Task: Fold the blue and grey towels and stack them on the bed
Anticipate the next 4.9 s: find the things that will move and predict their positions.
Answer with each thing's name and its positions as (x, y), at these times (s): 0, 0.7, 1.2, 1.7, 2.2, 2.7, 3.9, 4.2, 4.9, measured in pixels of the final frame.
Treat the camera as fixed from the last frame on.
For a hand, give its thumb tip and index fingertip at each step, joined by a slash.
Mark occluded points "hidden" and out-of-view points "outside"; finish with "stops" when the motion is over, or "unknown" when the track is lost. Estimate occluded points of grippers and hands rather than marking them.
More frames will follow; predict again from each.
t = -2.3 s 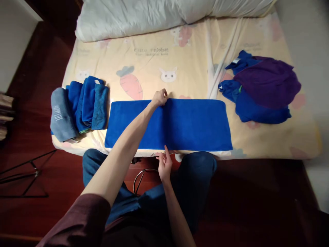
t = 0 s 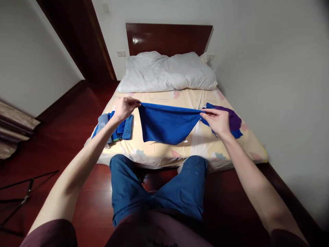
blue towel: (168, 123) (164, 132) (168, 107) (159, 134) (159, 134) stops
left hand: (141, 104)/(140, 104) (141, 112)/(138, 112) (143, 102)/(144, 103) (142, 150)/(142, 151) (144, 147)/(141, 149) (142, 151)/(140, 153) (146, 120)/(146, 120) stops
right hand: (199, 114)/(200, 111) (190, 115)/(193, 114) (193, 108)/(190, 107) (177, 151)/(175, 150) (175, 147)/(176, 148) (176, 152)/(178, 153) (170, 119)/(170, 121) stops

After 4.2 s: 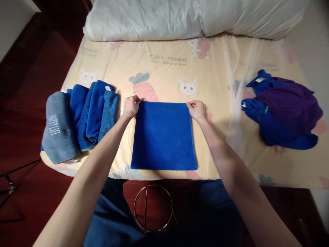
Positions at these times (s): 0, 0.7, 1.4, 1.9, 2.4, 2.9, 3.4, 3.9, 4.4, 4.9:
blue towel: (164, 136) (163, 134) (164, 131) (163, 130) (163, 130) (163, 130) (163, 130) (162, 131) (163, 145) (163, 146)
left hand: (140, 102)/(141, 102) (141, 101)/(140, 100) (155, 105)/(149, 96) (163, 126)/(164, 114) (159, 147)/(157, 133) (132, 167)/(130, 152) (126, 168)/(127, 160) (130, 157)/(130, 160) (131, 183)/(132, 174) (131, 186)/(135, 173)
right hand: (186, 103)/(186, 105) (185, 101)/(187, 102) (175, 107)/(179, 98) (164, 126)/(161, 114) (167, 145)/(169, 131) (195, 167)/(195, 154) (195, 173)/(194, 164) (189, 162)/(191, 165) (196, 187)/(192, 178) (191, 185)/(187, 180)

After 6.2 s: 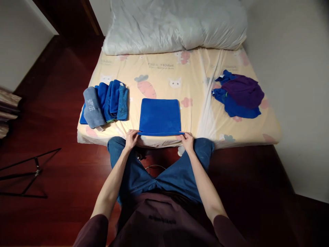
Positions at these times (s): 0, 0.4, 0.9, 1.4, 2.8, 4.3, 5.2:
blue towel: (160, 117) (161, 118) (160, 118) (161, 117) (161, 123) stops
left hand: (139, 133)/(141, 133) (140, 132)/(140, 133) (140, 132)/(139, 134) (150, 140)/(152, 131) (139, 137)/(143, 132) (140, 133)/(139, 135) (140, 132)/(139, 135)
right hand: (182, 135)/(179, 134) (181, 131)/(182, 133) (181, 131)/(181, 131) (171, 137)/(169, 129) (184, 138)/(179, 133) (182, 134)/(182, 137) (182, 135)/(183, 139)

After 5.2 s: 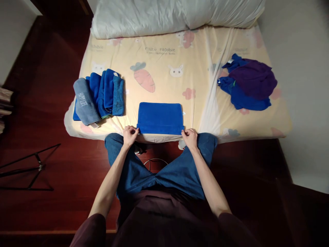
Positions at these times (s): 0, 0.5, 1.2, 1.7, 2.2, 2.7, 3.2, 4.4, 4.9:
left hand: (138, 128)/(136, 131) (145, 136)/(149, 129) (140, 131)/(146, 124) (137, 133)/(142, 127) (137, 128)/(135, 124) (138, 128)/(135, 125) (150, 134)/(151, 124) (138, 124)/(136, 119) (137, 122)/(135, 117)
right hand: (183, 130)/(184, 135) (174, 135)/(170, 128) (180, 132)/(175, 124) (183, 134)/(178, 126) (182, 127)/(183, 125) (181, 127)/(183, 123) (164, 133)/(160, 123) (180, 124)/(180, 120) (179, 120)/(181, 114)

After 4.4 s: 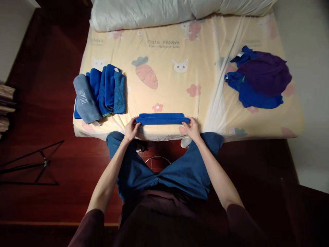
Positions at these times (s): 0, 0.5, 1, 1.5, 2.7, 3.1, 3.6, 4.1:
blue towel: (162, 119) (162, 120) (161, 119) (160, 120) (141, 100) (115, 104) (113, 107) (110, 98)
left hand: (140, 123)/(138, 117) (139, 121)/(137, 115) (154, 127)/(153, 117) (145, 130)/(144, 128) (120, 95)/(122, 92) (80, 102)/(87, 96) (80, 104)/(86, 96) (125, 139)/(129, 132)
right hand: (184, 123)/(184, 119) (183, 119)/(185, 113) (168, 127)/(166, 116) (177, 117)/(175, 111) (153, 119)/(152, 113) (115, 123)/(115, 116) (116, 124)/(116, 118) (160, 129)/(163, 125)

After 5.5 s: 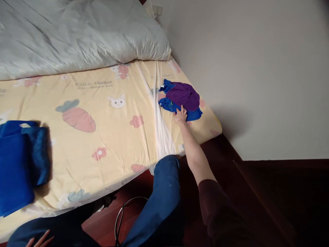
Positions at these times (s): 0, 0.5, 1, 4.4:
purple towel: (184, 96) (184, 95) (175, 109) outside
right hand: (174, 113)/(175, 110) (177, 110)/(178, 105) (164, 127)/(156, 121) (156, 178)/(155, 176)

